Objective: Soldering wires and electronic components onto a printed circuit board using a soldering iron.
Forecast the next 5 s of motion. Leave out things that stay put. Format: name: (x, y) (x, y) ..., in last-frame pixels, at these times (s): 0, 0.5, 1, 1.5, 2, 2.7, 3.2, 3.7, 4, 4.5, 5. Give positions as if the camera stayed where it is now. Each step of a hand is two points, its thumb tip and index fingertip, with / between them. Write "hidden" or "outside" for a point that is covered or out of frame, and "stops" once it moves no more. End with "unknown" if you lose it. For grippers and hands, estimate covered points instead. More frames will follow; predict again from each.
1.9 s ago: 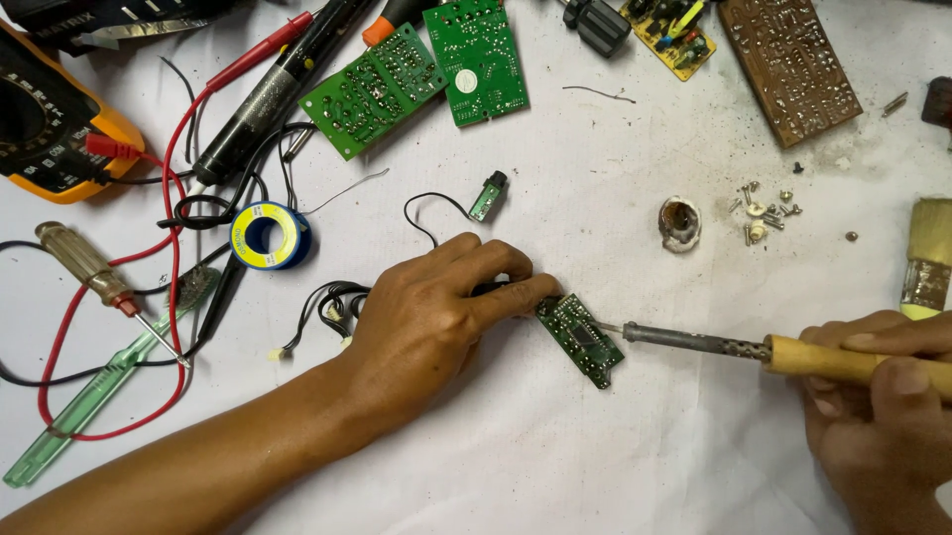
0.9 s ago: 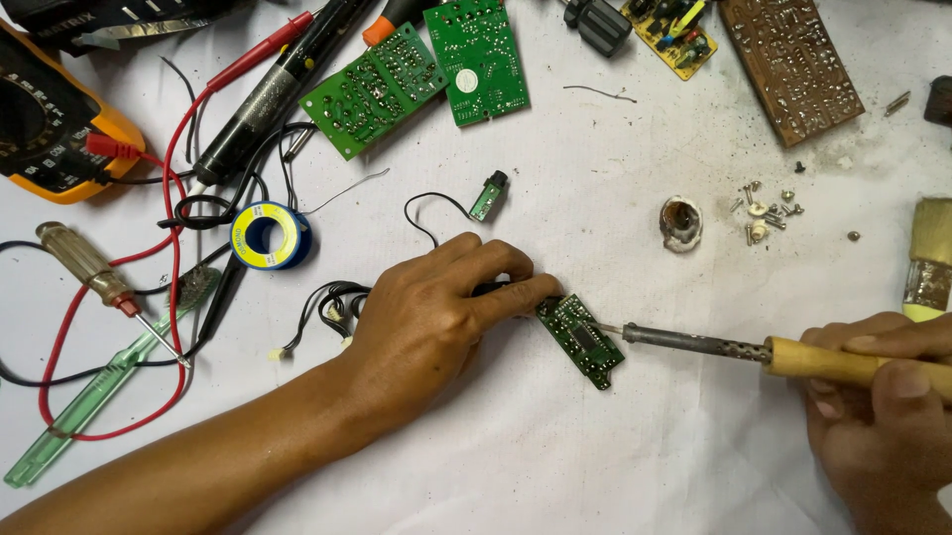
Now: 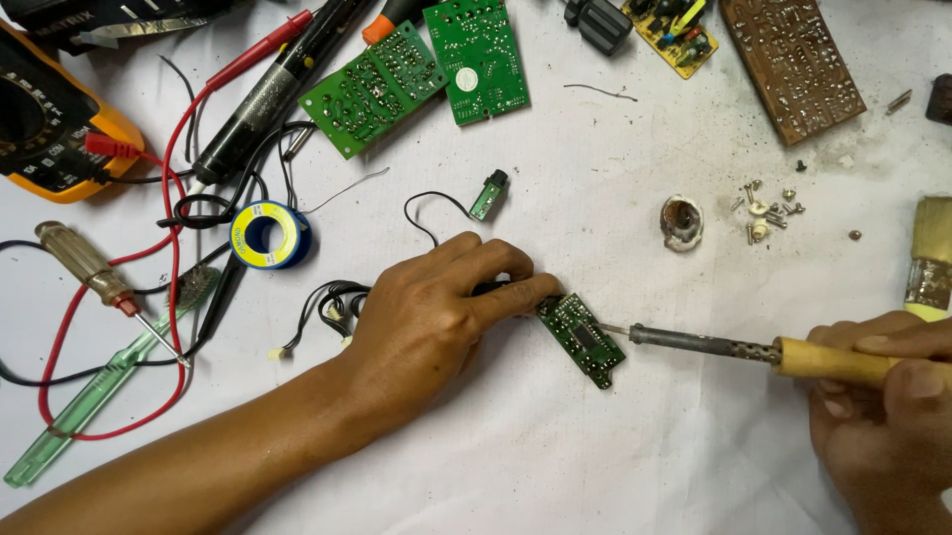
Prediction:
right hand: (897, 348)/(860, 376) (871, 339)/(848, 392) (852, 354)/(869, 419) (884, 345)/(839, 381) (873, 346)/(831, 400) (853, 343)/(860, 381) (861, 349)/(842, 394) (848, 340)/(861, 395) (862, 342)/(866, 368) (835, 333)/(876, 389) (891, 348)/(874, 369)

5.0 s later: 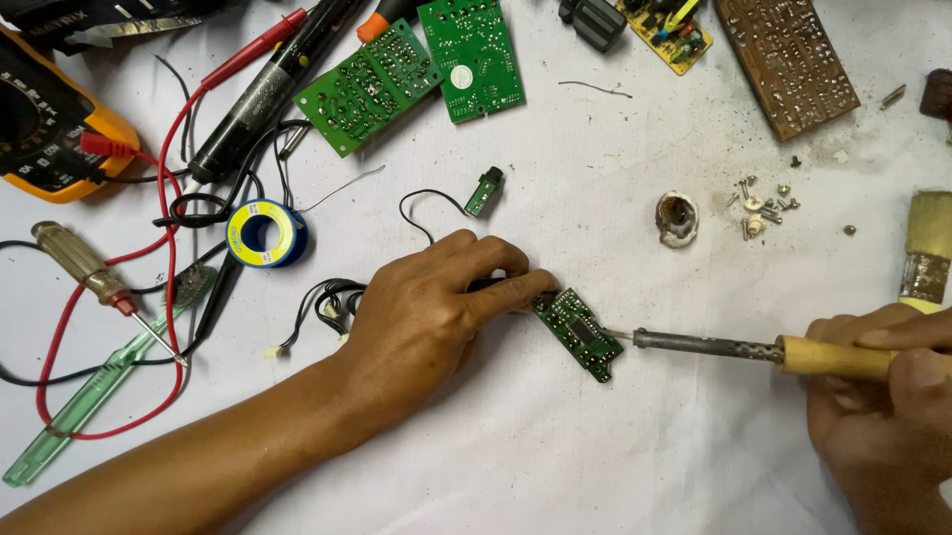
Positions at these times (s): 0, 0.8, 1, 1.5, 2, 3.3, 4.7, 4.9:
soldering iron with wooden handle: (787, 354) (791, 354) (789, 353) (787, 355) (793, 353) (795, 352) (800, 352) (806, 351)
right hand: (887, 342)/(871, 363) (885, 346)/(880, 361) (912, 347)/(879, 356) (901, 348)/(877, 355) (922, 339)/(881, 348) (923, 341)/(887, 350) (925, 341)/(894, 349) (936, 342)/(903, 349)

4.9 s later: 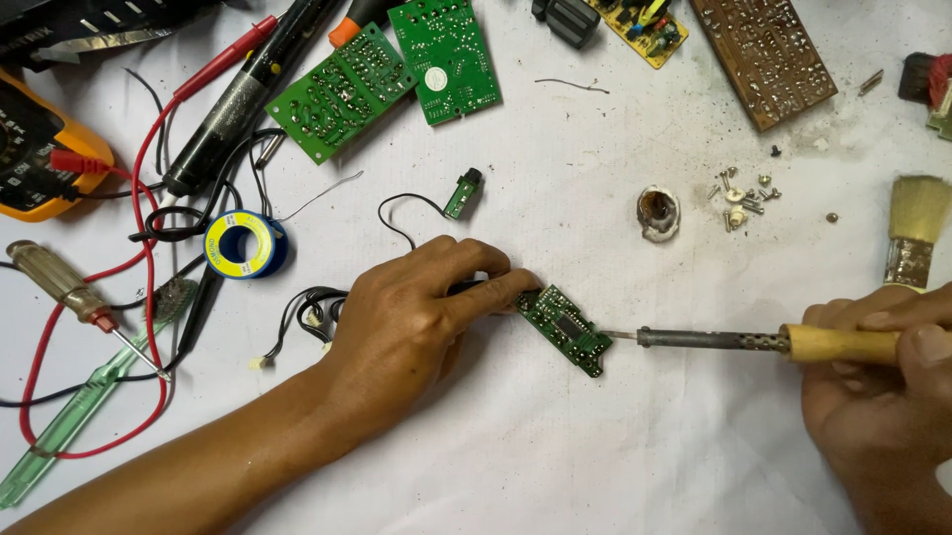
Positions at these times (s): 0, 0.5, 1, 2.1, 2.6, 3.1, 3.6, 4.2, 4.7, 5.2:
soldering iron with wooden handle: (790, 343) (785, 345) (800, 341) (945, 235) (913, 274) (885, 309) (858, 342) (806, 362) (794, 364) (786, 363)
small green circuit board with chip and black wires: (565, 328) (567, 327) (565, 329) (573, 302) (577, 300) (576, 295) (578, 299) (565, 308) stops
left hand: (476, 283)/(534, 273) (480, 281)/(534, 271) (480, 280)/(535, 272) (518, 301)/(526, 270) (530, 311)/(529, 277) (532, 315)/(519, 288) (531, 313)/(522, 289) (489, 283)/(524, 261) stops
right hand: (917, 331)/(885, 338) (907, 331)/(878, 338) (916, 329)/(896, 338) outside unknown

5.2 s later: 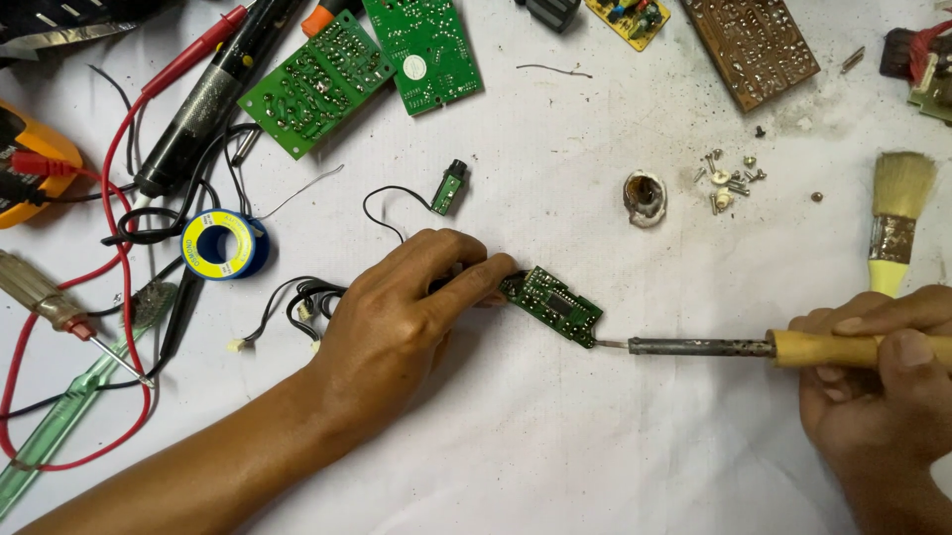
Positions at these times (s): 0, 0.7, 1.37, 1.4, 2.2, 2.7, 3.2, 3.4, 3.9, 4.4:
soldering iron with wooden handle: (776, 348) (777, 347) (830, 308) (832, 306) (828, 276) (823, 280) (830, 291) (843, 292) (845, 291) (839, 323)
small green circuit board with chip and black wires: (556, 305) (559, 304) (562, 277) stops
blue solder spool with yellow label: (225, 244) (225, 244) (225, 244) (225, 244) (223, 236) (230, 232) (237, 227) (242, 231) (153, 206) (379, 322)
light green rectangular circuit board: (317, 85) (317, 85) (317, 85) (317, 85) (317, 85) (317, 85) (317, 85) (317, 85) (317, 85) (342, 121)
left hand: (483, 278)/(510, 255) (479, 277)/(509, 257) (507, 299)/(504, 262) (510, 302)/(505, 261) (234, 261)/(184, 219) (304, 184)/(287, 185) (259, 254)/(218, 204) (240, 245)/(217, 224) (197, 217)/(239, 193) (458, 320)/(452, 312)
right hand: (900, 331)/(859, 342) (892, 331)/(863, 343) outside/(904, 307) outside/(910, 309) (907, 286)/(900, 319) (918, 286)/(904, 306) (920, 289)/(907, 302) (940, 294)/(919, 292) outside/(923, 290) outside/(929, 328)

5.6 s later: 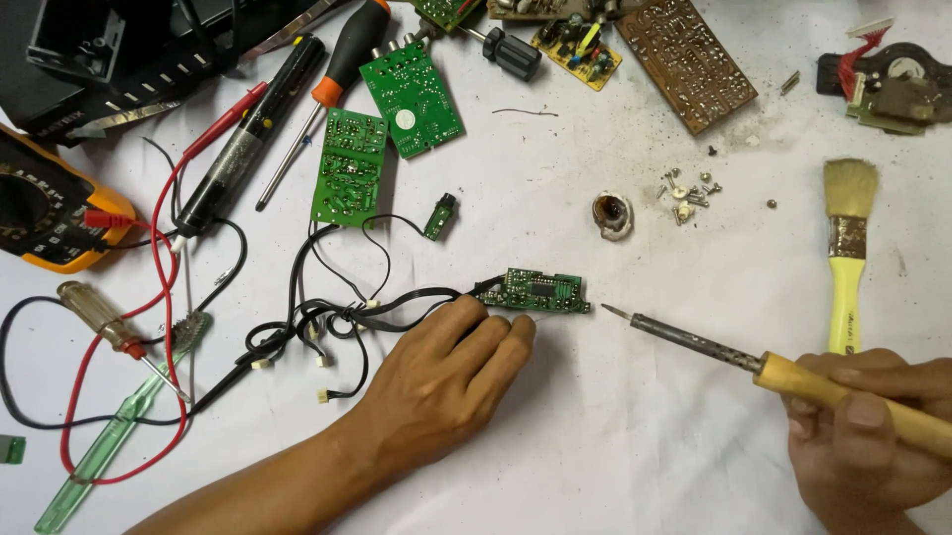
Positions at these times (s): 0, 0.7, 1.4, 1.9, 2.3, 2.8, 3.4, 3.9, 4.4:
soldering iron with wooden handle: (766, 370) (753, 371) stops
right hand: (858, 389)/(854, 387) (838, 387)/(836, 382) (828, 390)/(830, 383) (831, 390)/(833, 387) (836, 396)/(832, 386) (839, 398)/(836, 389) (835, 393)/(835, 386) (834, 394)/(829, 382) (836, 399)/(829, 400)

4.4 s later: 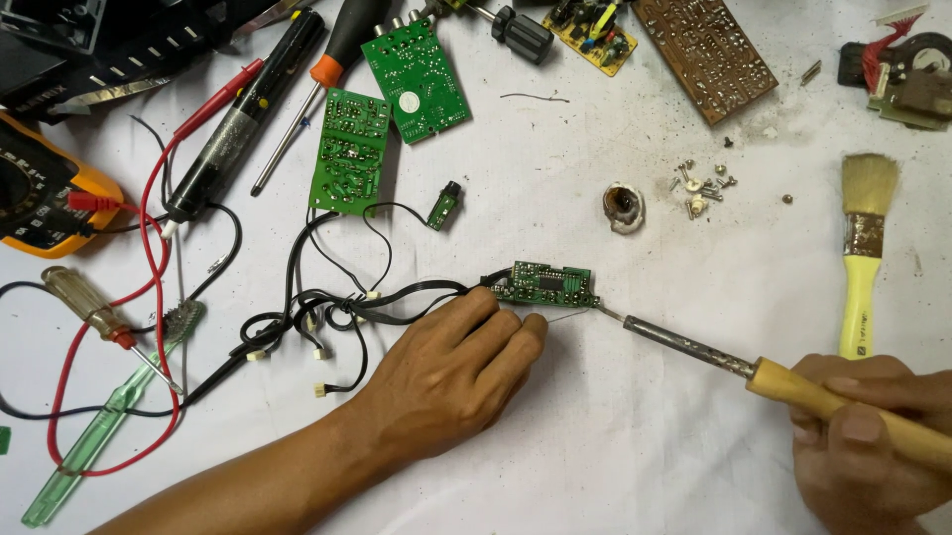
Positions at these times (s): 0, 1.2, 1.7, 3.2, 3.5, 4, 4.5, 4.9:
soldering iron with wooden handle: (759, 376) (813, 357) (820, 353) (865, 257) (846, 261) (863, 265) (862, 266) (824, 271)
small green circuit board with chip and black wires: (549, 285) (566, 288) (561, 270) (637, 357) (629, 354) (635, 359) (630, 356) (609, 366)
left hand: (525, 323)/(531, 327) (555, 309)/(555, 267) (527, 309)/(526, 268) (592, 406)/(555, 363) (589, 408)/(556, 369) (589, 404)/(562, 372) (582, 392)/(564, 354) (591, 408)/(613, 327)
right hand: (853, 403)/(842, 403) (876, 406)/(859, 408) (928, 385)/(915, 373) (706, 404)/(851, 330) (693, 391)/(831, 342) (701, 386)/(840, 349) (703, 380)/(828, 361) (690, 385)/(792, 368)

